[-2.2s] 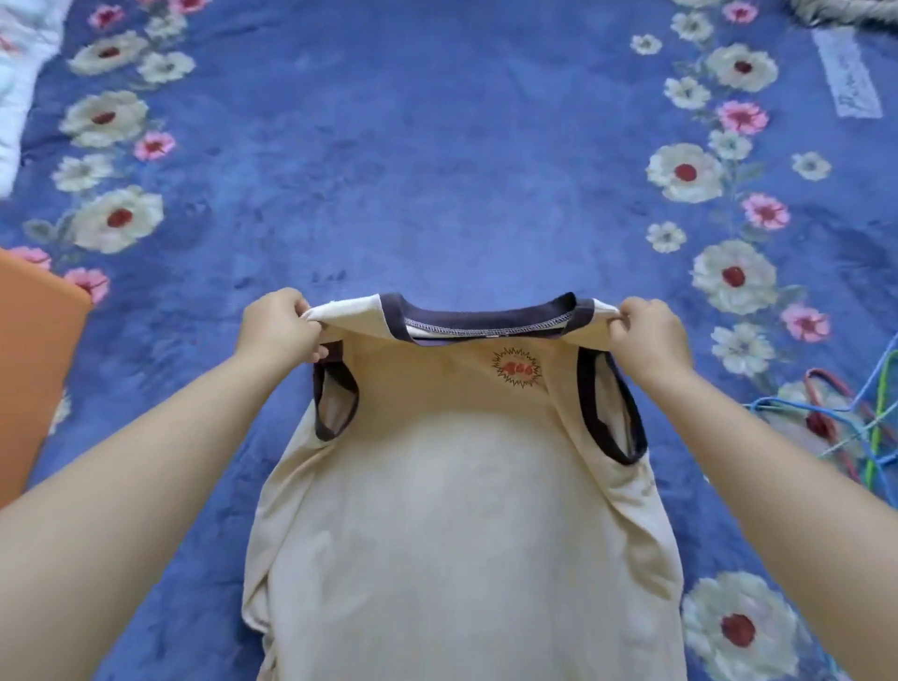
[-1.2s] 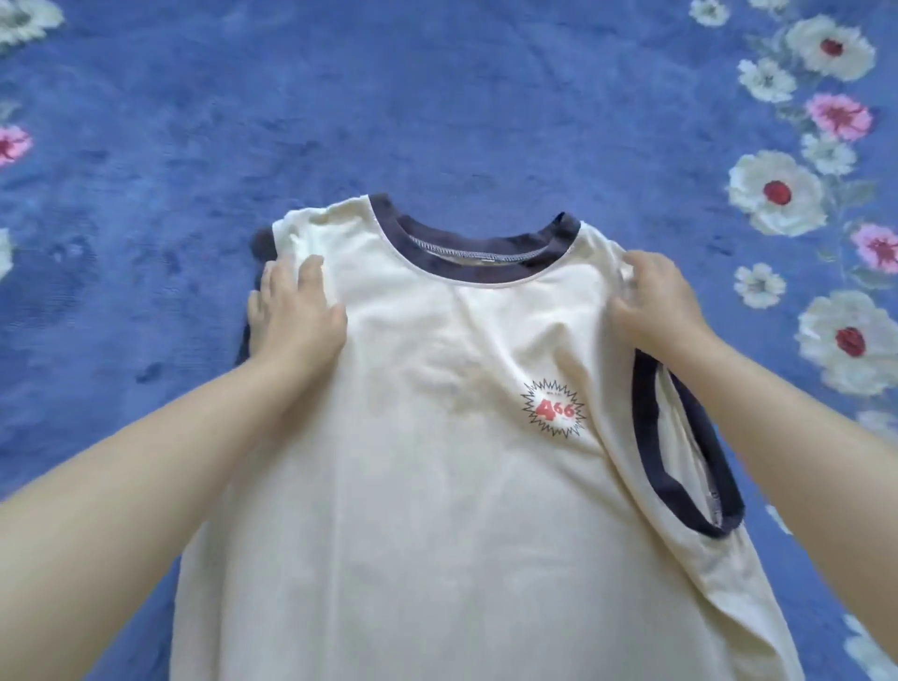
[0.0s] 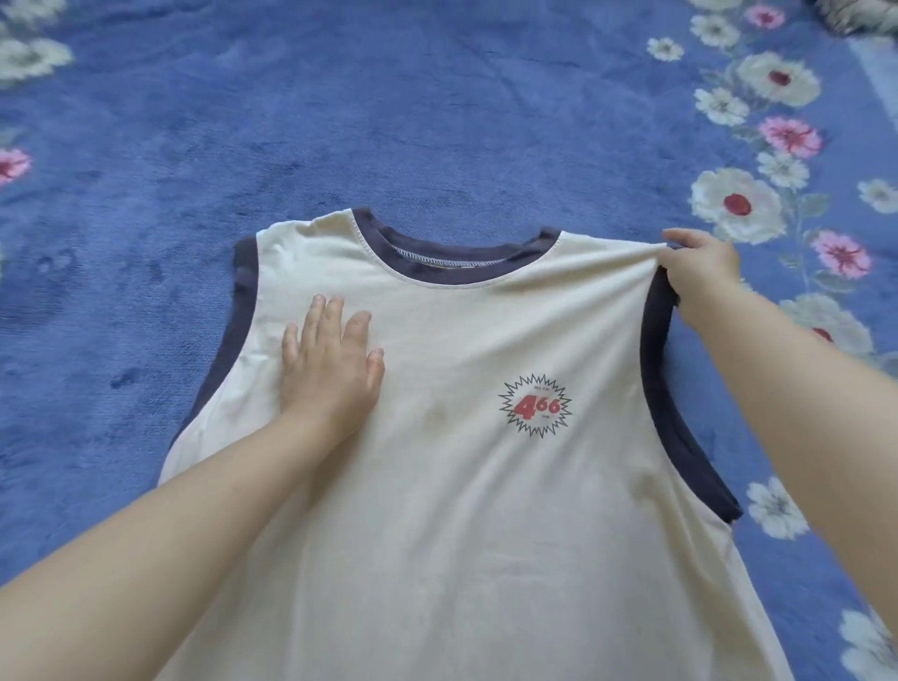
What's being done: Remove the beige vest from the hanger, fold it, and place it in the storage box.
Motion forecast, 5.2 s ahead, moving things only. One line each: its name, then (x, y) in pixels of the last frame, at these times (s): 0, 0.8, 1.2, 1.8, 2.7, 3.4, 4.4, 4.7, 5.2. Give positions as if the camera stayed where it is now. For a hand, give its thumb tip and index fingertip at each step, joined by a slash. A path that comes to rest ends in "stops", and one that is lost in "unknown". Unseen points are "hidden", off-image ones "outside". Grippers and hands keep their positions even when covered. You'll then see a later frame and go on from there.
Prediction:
beige vest with dark trim: (463, 498) (486, 468) (476, 533) (486, 634) outside outside outside outside outside
left hand: (369, 340)/(359, 301) (408, 301)/(379, 258) (384, 456)/(355, 395) outside outside outside outside outside outside
right hand: (661, 255)/(654, 229) (643, 239)/(664, 242) (690, 459)/(696, 462) outside outside outside outside outside outside

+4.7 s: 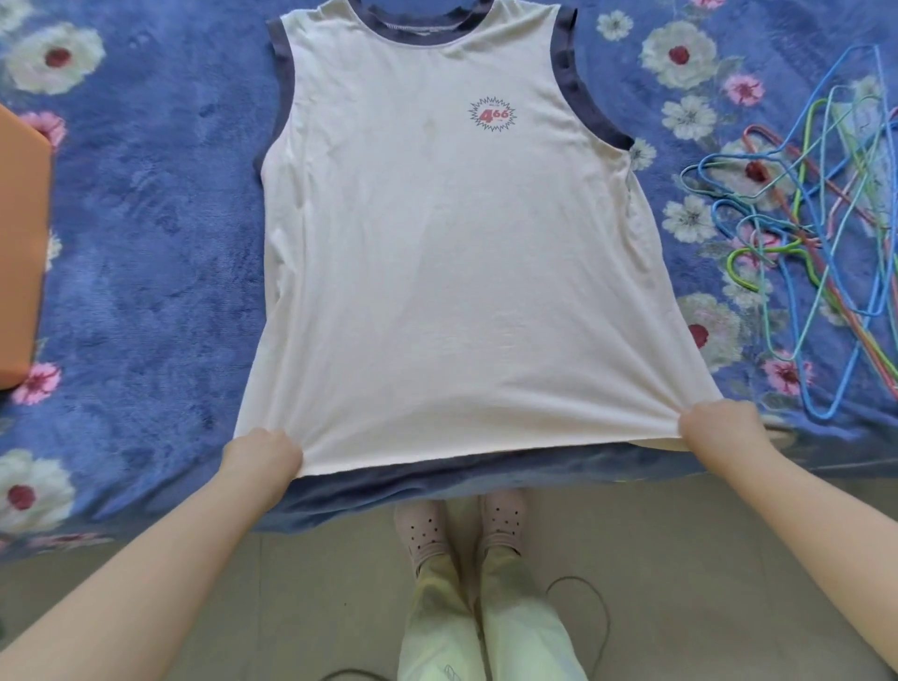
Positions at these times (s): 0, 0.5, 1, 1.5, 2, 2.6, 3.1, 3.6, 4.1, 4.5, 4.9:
beige vest with dark trim: (463, 253) (460, 254) (458, 239) (467, 264) (449, 195) (449, 171) (453, 172) (448, 160) (463, 183) (451, 153) (438, 148)
left hand: (258, 460)/(277, 457) (310, 481)/(307, 448) (299, 443)/(320, 428) (280, 399)/(278, 409) (230, 148)/(241, 154) (242, 76)/(252, 79) (285, 57)/(290, 64) (310, 72)/(304, 92) (285, 44)/(267, 49) (263, 168)/(256, 179) (247, 237)/(249, 244)
right hand: (718, 423)/(697, 423) (689, 469)/(670, 429) (662, 389)/(638, 367) (681, 340)/(684, 345) (684, 120)/(676, 126) (641, 65)/(632, 76) (593, 58)/(593, 60) (568, 32)/(571, 56) (572, 46)/(584, 59) (436, 137)/(436, 122) (395, 284)/(400, 250)

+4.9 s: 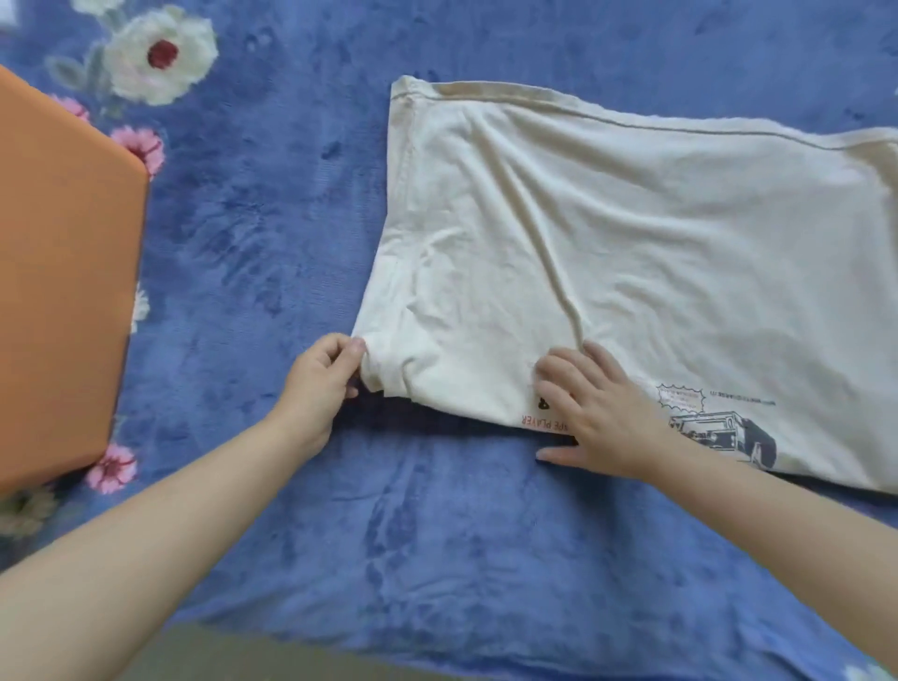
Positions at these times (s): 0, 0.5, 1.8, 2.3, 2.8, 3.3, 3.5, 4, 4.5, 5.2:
beige vest with dark trim: (638, 274) (651, 289) (649, 288) (662, 285) (671, 286) (666, 280) (691, 270) (718, 298) (713, 276) (508, 270)
left hand: (361, 341)/(365, 362) (341, 340)/(333, 354) (486, 382)/(489, 330) (625, 414)/(608, 401) (652, 393)/(647, 373) (765, 294)/(754, 285) (881, 251)/outside (865, 218)/(845, 219) (741, 125)/(741, 126) (362, 164)/(423, 155)
right hand: (532, 430)/(543, 377) (580, 409)/(575, 421) (893, 435)/(896, 456) outside outside (890, 418)/(871, 418) (878, 428)/(865, 424) (891, 449)/(896, 435) outside/(852, 404) (383, 379)/(416, 373)

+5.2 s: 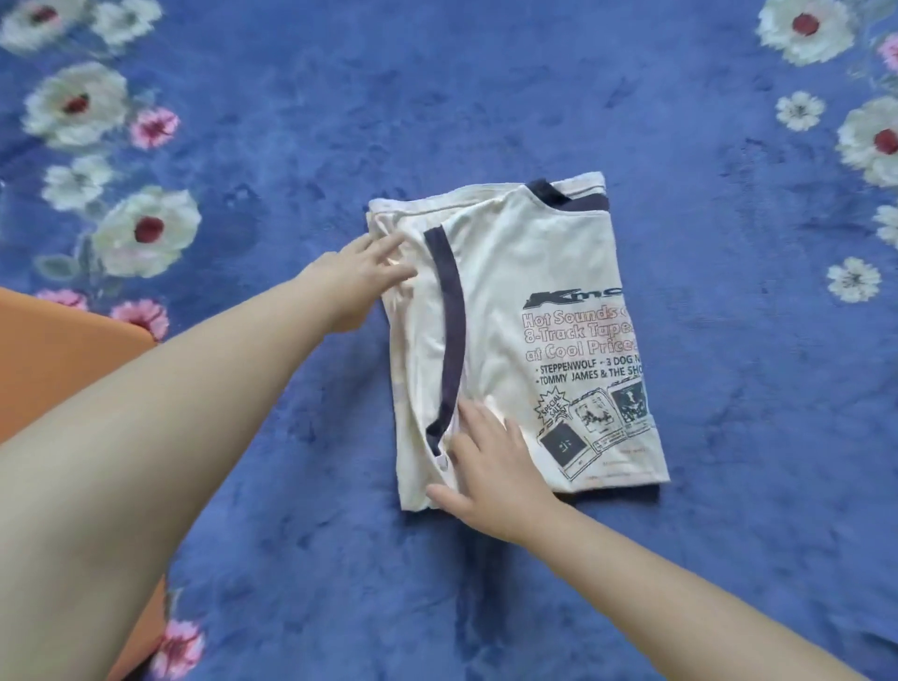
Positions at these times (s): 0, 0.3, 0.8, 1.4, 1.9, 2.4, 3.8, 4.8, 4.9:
beige vest with dark trim: (516, 344) (503, 345) (506, 344) (501, 284) (497, 250) (490, 253) (491, 260) stops
left hand: (360, 284)/(411, 261) (345, 361)/(360, 322) (427, 386)/(451, 379) (402, 333)/(412, 333) (391, 250)/(398, 272) (391, 187)/(382, 199) (358, 251)/(361, 241) (387, 217)/(350, 217) (389, 222)/(370, 253)
right hand: (434, 477)/(458, 459) (517, 467)/(502, 445) (631, 377)/(569, 364) (610, 325)/(592, 307) (612, 221)/(609, 249) (580, 201)/(600, 185) (594, 189)/(601, 195) (597, 187)/(615, 196) (590, 202)/(607, 216)

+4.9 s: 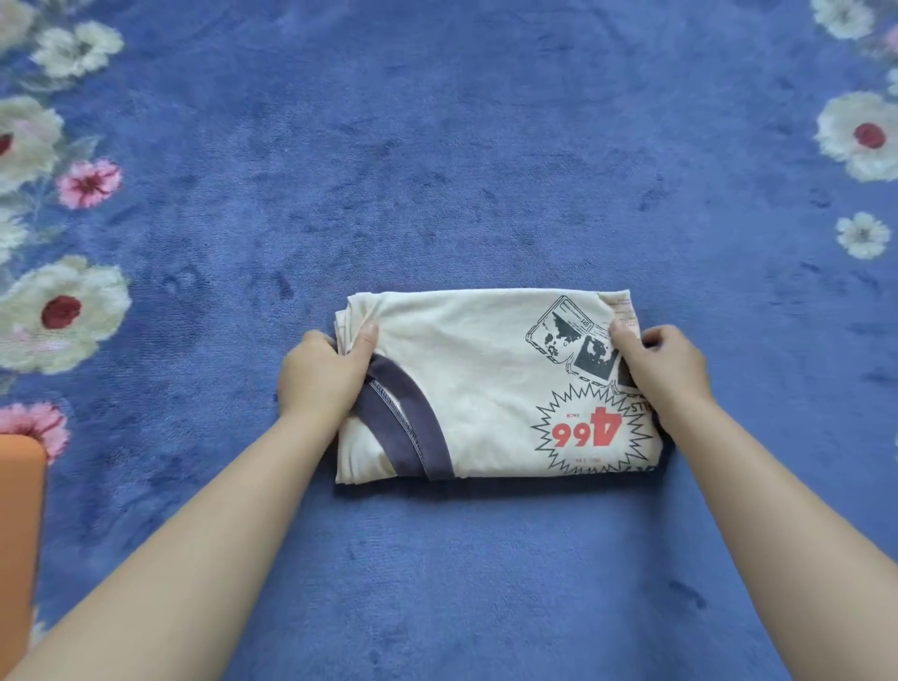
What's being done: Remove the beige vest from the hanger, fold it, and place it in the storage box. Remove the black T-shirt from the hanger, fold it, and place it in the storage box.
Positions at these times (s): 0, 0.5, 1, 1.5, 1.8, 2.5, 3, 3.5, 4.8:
beige vest with dark trim: (494, 383) (500, 429) (221, 611) hidden outside outside outside outside hidden
left hand: (369, 322)/(342, 353) (390, 423)/(391, 397) outside unknown
right hand: (614, 319)/(632, 332) (633, 473)/(581, 413) (464, 556)/(408, 462) unknown

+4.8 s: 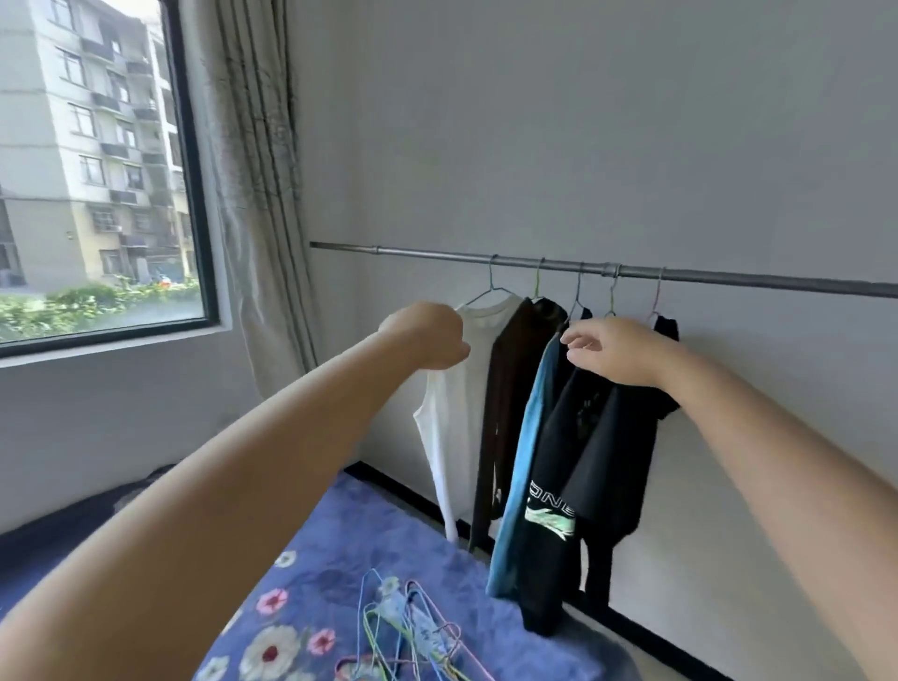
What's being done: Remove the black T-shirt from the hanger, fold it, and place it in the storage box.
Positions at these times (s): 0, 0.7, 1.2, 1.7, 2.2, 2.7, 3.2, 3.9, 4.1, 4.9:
black T-shirt: (620, 456) (620, 456) (604, 412) (596, 379) (559, 389) (472, 429) (374, 411) (413, 394) (409, 443) (399, 593)
pink clothes hanger: (652, 313) (652, 313) (640, 313) (632, 284) (586, 296) (484, 319) (399, 290) (384, 280) (373, 325) (432, 533)
left hand: (457, 339)/(446, 340) (626, 333)/(611, 336) (606, 342)/(604, 341) (595, 301)/(592, 308) (563, 308)/(560, 321) (444, 325)/(438, 352) (274, 304)/(264, 335) (152, 261)/(177, 297) (237, 322)/(248, 345) (356, 580)/(356, 583)
right hand: (561, 351)/(551, 340) (684, 320)/(674, 320) (644, 304)/(640, 311) (629, 268)/(632, 283) (576, 284)/(592, 300) (487, 321)/(494, 327) (388, 287)/(405, 308) (389, 257)/(402, 281) (366, 280)/(381, 300) (410, 506)/(421, 517)

